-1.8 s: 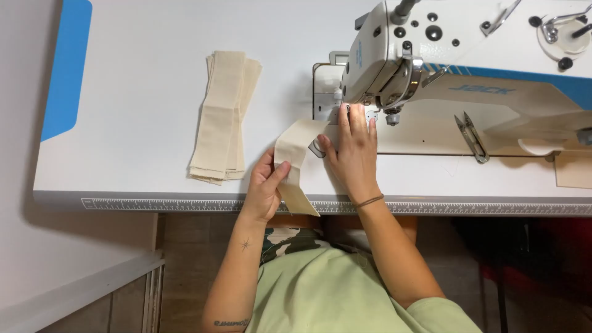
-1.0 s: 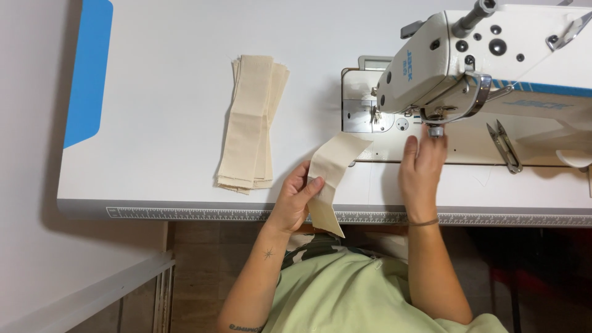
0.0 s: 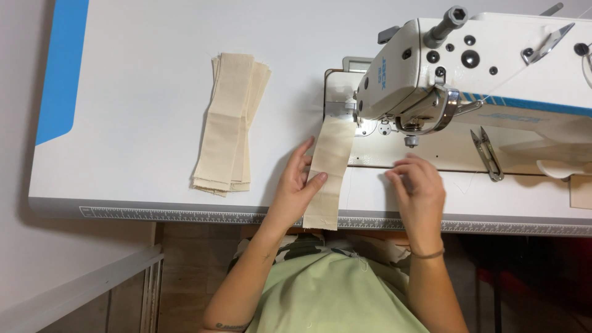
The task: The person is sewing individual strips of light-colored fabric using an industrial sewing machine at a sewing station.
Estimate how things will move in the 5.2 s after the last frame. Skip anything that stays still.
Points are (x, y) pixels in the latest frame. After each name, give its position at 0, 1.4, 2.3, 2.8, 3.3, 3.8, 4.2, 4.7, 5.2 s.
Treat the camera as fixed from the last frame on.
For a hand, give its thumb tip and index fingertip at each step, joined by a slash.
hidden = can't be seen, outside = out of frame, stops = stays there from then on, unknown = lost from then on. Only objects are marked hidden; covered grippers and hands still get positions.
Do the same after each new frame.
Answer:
cream fabric strip: (328, 170) (329, 174) (349, 178) stops
left hand: (325, 175)/(310, 140) (338, 184)/(327, 132) (359, 168)/(364, 133) (352, 164)/(359, 134) (349, 162)/(359, 132) (350, 161)/(359, 131) (349, 160)/(361, 132) (349, 162)/(362, 135) (349, 161)/(360, 138)
right hand: (385, 172)/(391, 176) (361, 157)/(365, 137) (356, 167)/(362, 136) (368, 156)/(373, 119) (369, 145)/(380, 124) (369, 140)/(381, 120) (370, 140)/(382, 121) (424, 137)/(428, 119) (517, 165)/(532, 162)

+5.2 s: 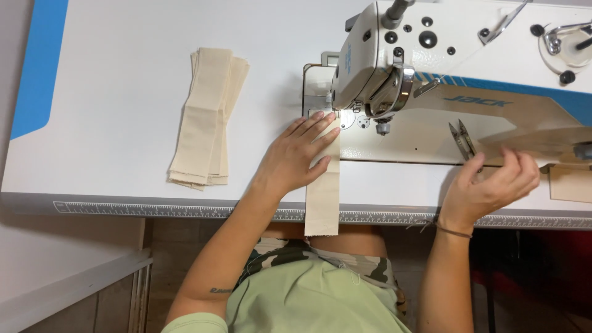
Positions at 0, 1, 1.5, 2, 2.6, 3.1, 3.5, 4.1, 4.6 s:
cream fabric strip: (324, 171) (324, 169) (323, 167) (323, 170) (322, 171) (325, 164) (324, 152) (325, 144) (325, 126)
cream sewing machine reverse lever: (531, 157) (534, 158) (516, 159) (516, 158) (534, 157) stops
left hand: (328, 155)/(337, 131) (328, 152)/(338, 128) (326, 150)/(337, 128) (326, 153)/(337, 130) (326, 154)/(337, 131) (331, 154)/(336, 135) (329, 152)/(334, 130) (331, 167)/(336, 147) (329, 181)/(330, 157)
right hand: (492, 156)/(505, 152) (487, 167)/(523, 157) (495, 163)/(497, 163) (489, 164)/(497, 164) (448, 168)/(466, 155) (329, 202)/(331, 185) (329, 201)/(330, 182) (329, 198)/(329, 177) (328, 188)/(331, 164)

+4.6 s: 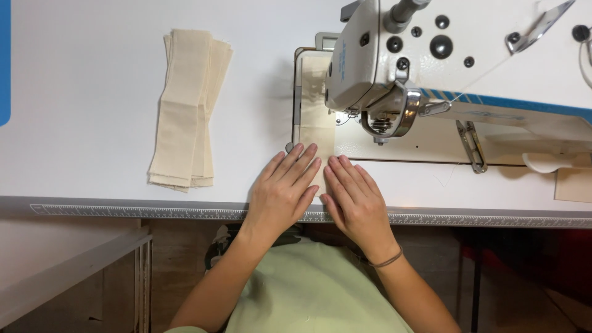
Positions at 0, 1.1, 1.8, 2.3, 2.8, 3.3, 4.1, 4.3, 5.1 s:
cream fabric strip: (317, 125) (316, 103) (315, 85) (316, 81) (315, 68) (318, 55) (320, 49) (319, 47) (317, 37)
cream sewing machine reverse lever: (543, 163) (543, 163) (543, 163) (543, 163) (543, 163) (543, 163) (541, 165) (541, 163) (528, 163)
left hand: (320, 185)/(322, 160) (314, 166)/(321, 143) (308, 151)/(319, 127) (313, 156)/(327, 141) (321, 150)/(325, 129) (326, 148)/(329, 124) (322, 144)/(322, 117) (324, 143)/(323, 115) (328, 139)/(323, 110)
right hand: (320, 193)/(322, 168) (315, 183)/(323, 150) (313, 176)/(323, 137) (315, 177)/(325, 136) (313, 177)/(326, 135) (311, 172)/(326, 125) (496, 168)/(530, 162) (495, 170)/(532, 162) (499, 174)/(505, 165)

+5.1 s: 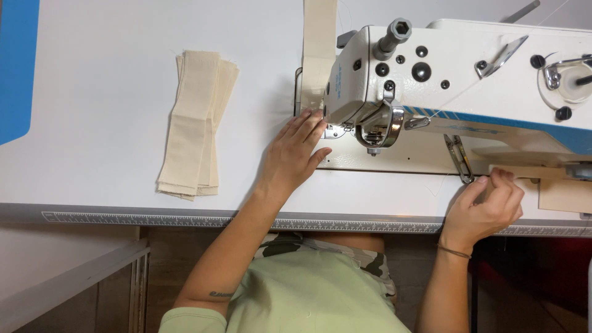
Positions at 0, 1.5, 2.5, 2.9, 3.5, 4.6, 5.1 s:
cream fabric strip: (191, 117) (193, 119) (320, 200) (321, 187) (313, 183) stops
cream sewing machine reverse lever: (512, 171) (526, 174) stops
left hand: (329, 148)/(325, 122) (196, 138)/(172, 124) (311, 233)/(300, 219) (323, 169)/(330, 149) (323, 164)/(331, 138) stops
right hand: (487, 180)/(492, 172) (420, 194)/(422, 188) (336, 188)/(357, 162) (331, 162)/(332, 146) (326, 159)/(331, 134) stops

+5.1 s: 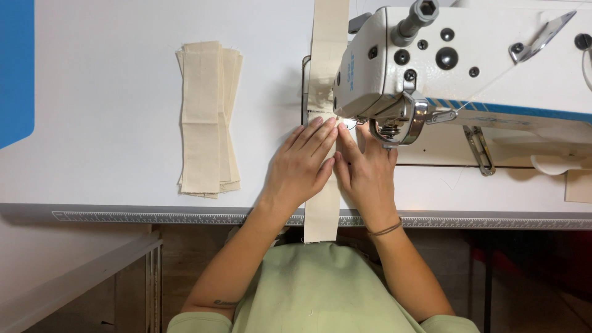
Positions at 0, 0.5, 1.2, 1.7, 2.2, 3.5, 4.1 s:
cream fabric strip: (322, 177) (323, 176) (323, 173) (324, 175) (326, 169) (324, 134) (324, 116)
cream sewing machine reverse lever: (551, 165) (551, 165) (531, 164) (531, 164) (553, 167) stops
right hand: (337, 153)/(340, 125) (337, 152)/(340, 124) (505, 178)/(513, 165) (498, 175)/(514, 163) (345, 210)/(347, 190) (333, 199)/(333, 183) (330, 196)/(334, 175)

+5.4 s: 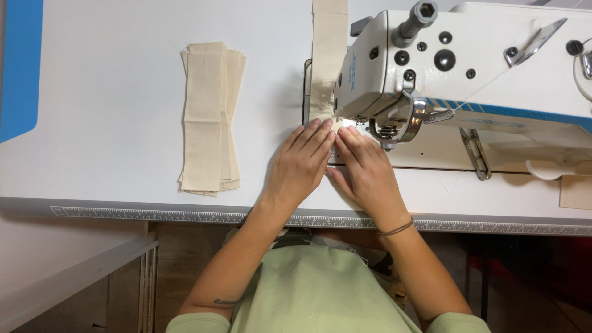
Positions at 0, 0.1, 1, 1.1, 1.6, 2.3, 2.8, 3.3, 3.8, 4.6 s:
cream fabric strip: (324, 80) (323, 78) (326, 64) (328, 65) (327, 65) (327, 56) (325, 57) (325, 58) (323, 51) (323, 51)
cream fabric strip: (203, 121) (203, 121) (203, 121) (203, 121) (203, 121) (203, 121) (203, 121) (203, 121) (203, 121) (228, 131)
cream sewing machine reverse lever: (547, 169) (547, 169) (547, 169) (547, 169) (547, 169) (547, 169) (544, 172) (526, 170) (544, 173) (544, 173)
left hand: (330, 150)/(337, 131) (330, 149)/(336, 128) (334, 145)/(335, 118) (333, 144)/(334, 117) (336, 143)/(332, 117) (335, 139)/(330, 110) (335, 139)/(328, 108) (333, 138)/(328, 109) (228, 116)/(203, 97) (234, 131)/(187, 91)
right hand: (324, 167)/(334, 136) (324, 167)/(335, 134) (325, 171)/(340, 125) (326, 171)/(340, 127) (324, 171)/(339, 127) (499, 167)/(527, 161) (506, 175)/(535, 172) (508, 172)/(511, 173) (508, 184)/(547, 180) (496, 190)/(521, 183)

